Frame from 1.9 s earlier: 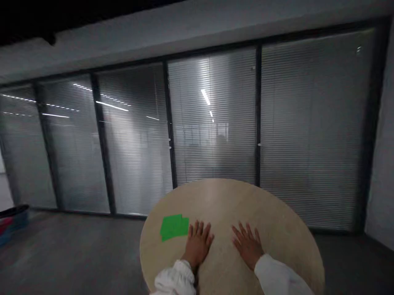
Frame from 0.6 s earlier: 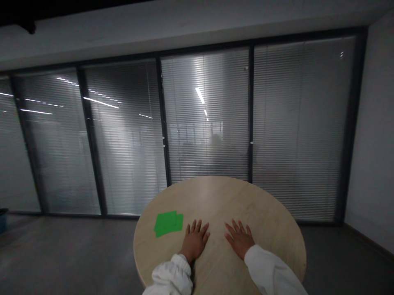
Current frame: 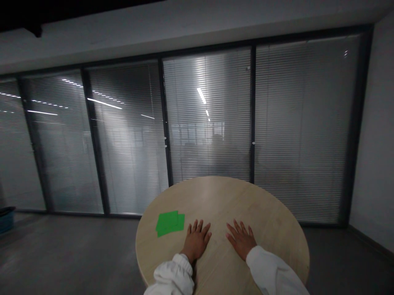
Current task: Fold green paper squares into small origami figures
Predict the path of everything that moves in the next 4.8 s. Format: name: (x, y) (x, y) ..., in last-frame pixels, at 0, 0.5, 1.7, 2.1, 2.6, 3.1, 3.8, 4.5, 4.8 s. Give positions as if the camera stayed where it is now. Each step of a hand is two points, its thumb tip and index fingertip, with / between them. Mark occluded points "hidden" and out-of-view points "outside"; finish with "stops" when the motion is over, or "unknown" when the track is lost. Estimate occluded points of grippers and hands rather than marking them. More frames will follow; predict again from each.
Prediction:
green paper square: (168, 221) (168, 221) (171, 221) (198, 216) (210, 228) (209, 229) (216, 227) (218, 230) (219, 232)

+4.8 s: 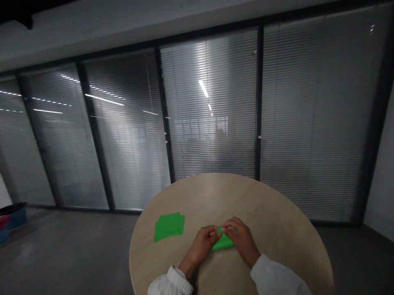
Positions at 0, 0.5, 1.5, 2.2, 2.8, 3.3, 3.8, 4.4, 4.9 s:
green paper square: (222, 240) (223, 241) (226, 230) (219, 234) (222, 235) (222, 232) (223, 226) stops
left hand: (224, 234)/(223, 240) (224, 234)/(223, 241) (216, 222)/(211, 224) (208, 217)/(207, 224) (221, 225)/(220, 230) (222, 227)/(222, 239) (225, 230)/(228, 245) (219, 227)/(216, 235) (218, 226)/(217, 233)
right hand: (223, 226)/(222, 230) (222, 229)/(221, 230) (229, 220)/(228, 222) (225, 225)/(224, 229) (226, 225)/(226, 229) (227, 224)/(227, 228) (229, 221)/(229, 224) (229, 225)/(230, 229) (229, 224)/(231, 228)

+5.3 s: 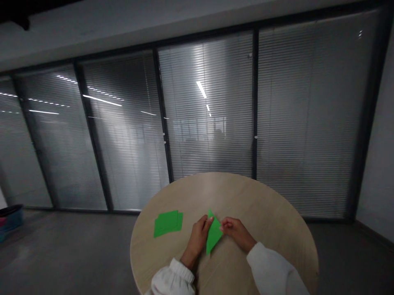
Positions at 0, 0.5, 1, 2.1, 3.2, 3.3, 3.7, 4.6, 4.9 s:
green paper square: (214, 233) (212, 237) (212, 239) (223, 240) (224, 225) stops
left hand: (213, 219)/(212, 228) (212, 216)/(209, 227) (208, 214)/(208, 225) (225, 230)/(220, 242) (221, 223)/(220, 229) (221, 223)/(219, 228) (219, 224)/(217, 223) (220, 224)/(218, 227) (221, 223)/(221, 226)
right hand: (219, 228)/(221, 230) (217, 233)/(220, 232) (217, 236)/(218, 234) (220, 221)/(225, 228) (225, 217)/(223, 224) (224, 217)/(223, 224) (225, 216)/(221, 216) stops

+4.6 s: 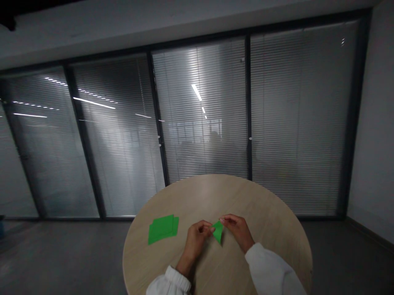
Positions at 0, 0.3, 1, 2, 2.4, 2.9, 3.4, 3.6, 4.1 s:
green paper square: (218, 232) (218, 231) (218, 235) (220, 229) (223, 235) (222, 237) (221, 241) (217, 235) (213, 230)
left hand: (216, 228)/(214, 231) (217, 227)/(217, 230) (221, 233)/(222, 243) (221, 234)/(219, 244) (222, 236)/(220, 245) (218, 228)/(216, 238) (218, 230)/(216, 240) (215, 226)/(213, 237) (211, 223)/(211, 233)
right hand: (220, 219)/(219, 221) (220, 220)/(219, 220) (219, 224)/(219, 228) (220, 224)/(220, 225) (219, 226)/(220, 230) (218, 227)/(218, 234) (218, 228)/(217, 233) (217, 230)/(217, 234) (218, 231)/(220, 236)

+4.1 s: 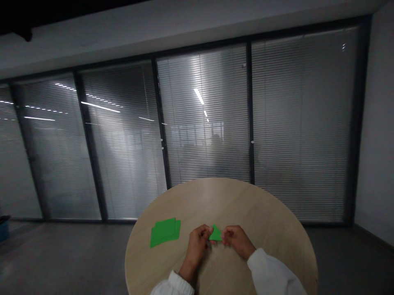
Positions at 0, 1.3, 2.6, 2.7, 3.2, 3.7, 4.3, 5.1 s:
left hand: (214, 227)/(213, 237) (213, 229)/(214, 226) (215, 228)/(217, 225) (214, 228)/(218, 227) (213, 230)/(213, 231) (218, 233)/(222, 237) (224, 242)/(222, 239) (218, 229)/(219, 235)
right hand: (221, 235)/(222, 241) (227, 236)/(218, 228) (223, 225)/(225, 229) (222, 226)/(225, 230) (223, 238)/(214, 238) (219, 237)/(220, 238) (222, 231)/(222, 216) unknown

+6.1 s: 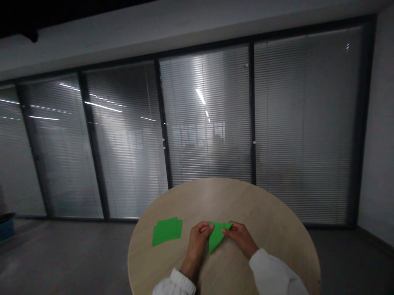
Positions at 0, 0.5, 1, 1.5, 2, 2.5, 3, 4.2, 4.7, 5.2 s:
green paper square: (217, 234) (219, 234) (228, 242) (229, 247) (223, 241) (220, 237) (218, 246) (215, 235) (217, 237) (215, 239)
left hand: (216, 226)/(214, 228) (217, 227)/(214, 224) (225, 238)/(220, 239) (220, 229)/(220, 240) (224, 233)/(220, 243) (221, 231)/(218, 240) (220, 231)/(215, 232) (201, 219)/(203, 221) unknown
right hand: (222, 230)/(224, 231) (227, 222)/(228, 229) (229, 220)/(230, 227) (224, 224)/(224, 231) (222, 229)/(223, 235) (221, 232)/(222, 237) (219, 238)/(219, 244) (221, 233)/(224, 240) (221, 230)/(221, 232) (218, 237)/(217, 240)

